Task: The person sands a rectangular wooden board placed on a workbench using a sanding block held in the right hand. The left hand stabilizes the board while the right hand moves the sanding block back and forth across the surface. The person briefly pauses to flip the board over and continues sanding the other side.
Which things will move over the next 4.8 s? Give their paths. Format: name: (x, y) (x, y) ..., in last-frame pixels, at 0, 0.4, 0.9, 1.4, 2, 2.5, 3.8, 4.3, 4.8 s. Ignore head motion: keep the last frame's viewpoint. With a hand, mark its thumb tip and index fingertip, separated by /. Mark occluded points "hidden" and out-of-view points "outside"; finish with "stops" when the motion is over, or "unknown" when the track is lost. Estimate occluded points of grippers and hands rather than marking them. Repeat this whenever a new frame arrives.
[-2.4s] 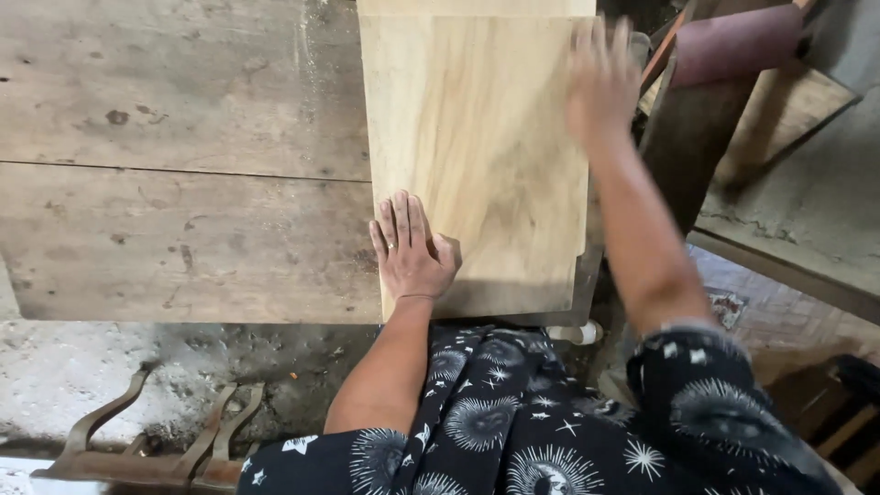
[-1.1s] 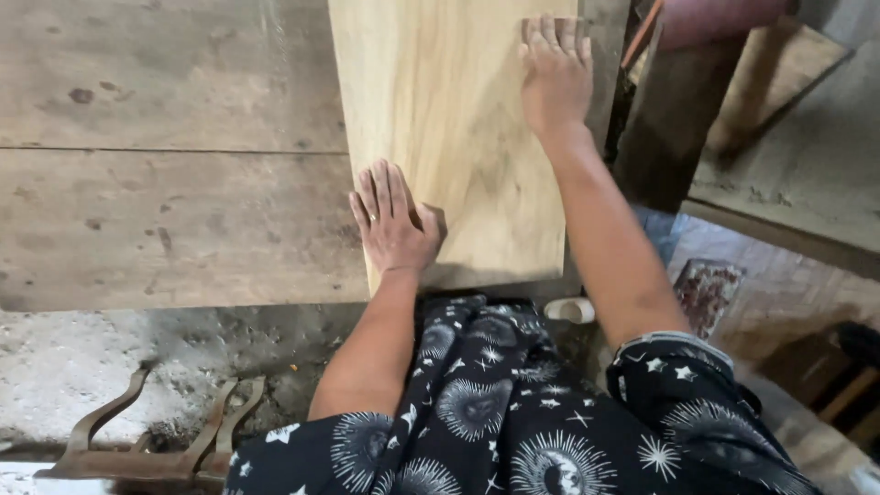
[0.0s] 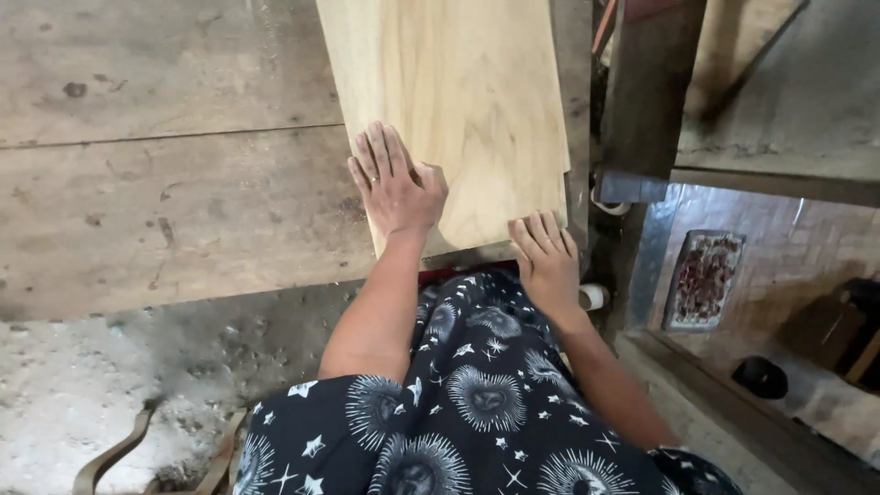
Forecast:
small reddish sandpaper pad: (539, 237) (524, 84) (501, 79) (503, 197) (493, 193) (494, 179) (501, 213) (521, 147) (479, 149)
left hand: (419, 166)/(387, 127) (419, 166)/(388, 128) (425, 173)/(406, 129) (427, 169)/(408, 127) (425, 167)/(405, 125) (426, 167)/(406, 126) (426, 169)/(408, 130) stops
right hand: (514, 247)/(515, 222) (498, 96)/(507, 67) (470, 106)/(475, 65) (486, 209)/(478, 187) (481, 214)/(466, 189) (478, 193)/(468, 168) (508, 232)/(487, 211) (545, 163)/(538, 107) (500, 166)/(488, 125)

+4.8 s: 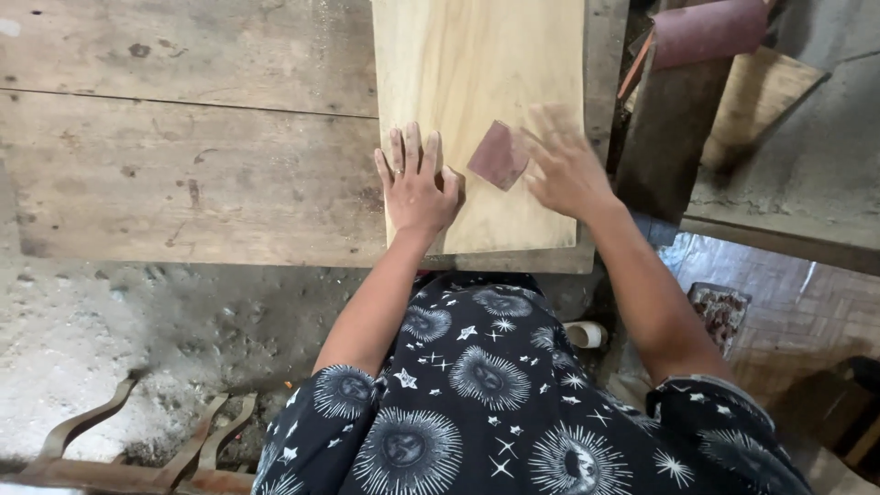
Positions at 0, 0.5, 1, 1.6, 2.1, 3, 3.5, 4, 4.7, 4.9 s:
small reddish sandpaper pad: (499, 155) (514, 217) (515, 221) (511, 219) (509, 196) (529, 141) (529, 191) (524, 190) (533, 141) (532, 49)
right hand: (517, 175)/(511, 134) (510, 232)/(492, 204) (506, 242)/(490, 214) (495, 244)/(487, 215) (498, 220)/(483, 187) (510, 158)/(508, 127) (509, 212)/(506, 186) (510, 212)/(502, 182) (513, 158)/(508, 130) (506, 53)/(511, 31)

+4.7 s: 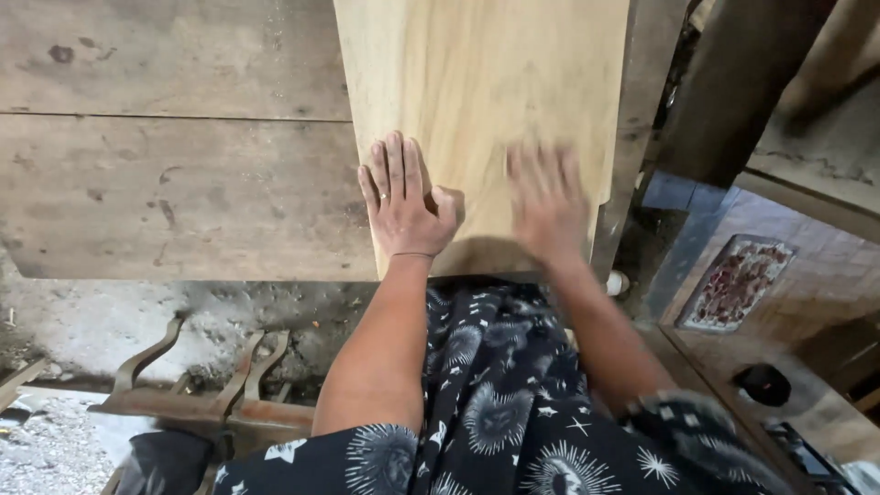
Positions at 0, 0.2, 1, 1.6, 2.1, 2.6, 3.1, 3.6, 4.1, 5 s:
small reddish sandpaper pad: (542, 168) (550, 31) (577, 8) outside (560, 257) (566, 242) (573, 226) (605, 11) (553, 159) (559, 203)
right hand: (515, 189)/(511, 152) (514, 40)/(522, 4) (520, 101)/(538, 49) outside (532, 268)/(535, 240) unknown

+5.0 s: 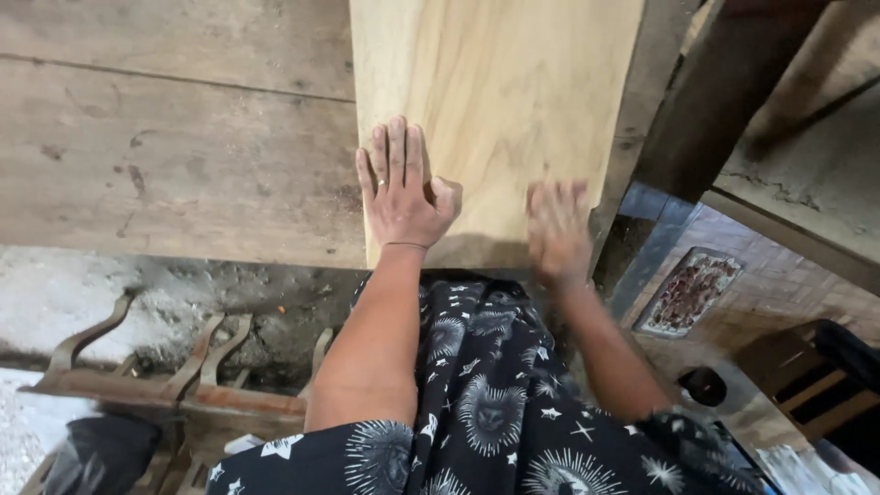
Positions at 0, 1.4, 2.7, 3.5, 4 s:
small reddish sandpaper pad: (557, 205) (559, 186) (571, 150) (545, 228) outside
left hand: (434, 179)/(411, 125) (496, 182)/(483, 125) (495, 183)/(487, 126) (492, 185)/(488, 128) (495, 190)/(486, 133)
right hand: (531, 228)/(528, 197) (534, 197)/(525, 163) (550, 165)/(547, 131) (529, 254)/(518, 217) outside

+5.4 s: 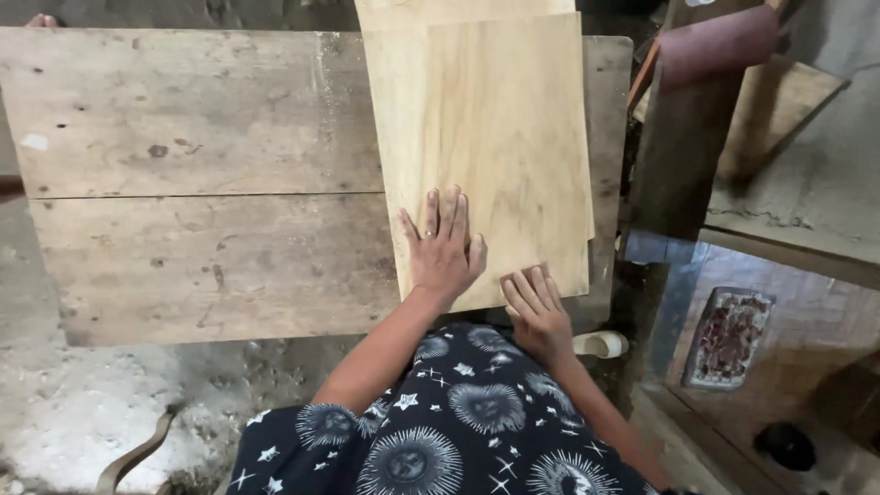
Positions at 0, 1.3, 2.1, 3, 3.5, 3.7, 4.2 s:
small reddish sandpaper pad: (528, 285) (497, 39) (480, 41) (465, 191) (450, 99) (465, 255) (456, 47)
left hand: (479, 239)/(464, 196) (487, 245)/(462, 193) (469, 242)/(460, 192) (469, 215)/(466, 184) (459, 120)/(466, 79) (480, 263)/(485, 233) (477, 76)/(478, 46)
right hand: (507, 302)/(501, 275) (475, 64)/(476, 29) (464, 68)/(458, 36) (558, 220)/(579, 194) (556, 229)/(580, 203) (573, 252)/(591, 235) (590, 238)/(598, 219)

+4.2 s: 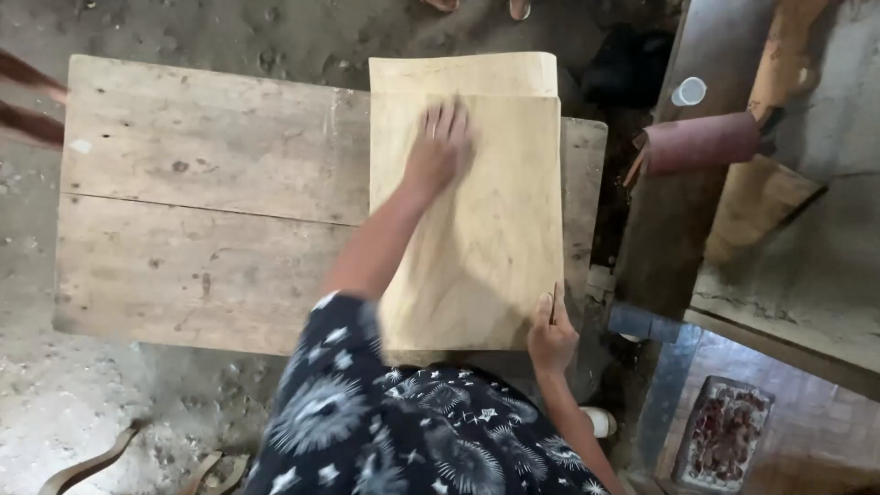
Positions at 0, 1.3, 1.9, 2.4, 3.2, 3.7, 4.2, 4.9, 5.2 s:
small reddish sandpaper pad: (445, 118) (424, 303) (405, 287) (398, 108) (415, 131) (419, 161) (395, 288) (392, 290) (398, 208)
left hand: (461, 144)/(464, 119) (431, 321)/(448, 296) (425, 303)/(427, 271) (410, 132)/(412, 108) (417, 160)/(427, 134) (429, 182)/(436, 153) (406, 300)/(407, 274) (403, 298)/(409, 267) (419, 223)/(422, 195)

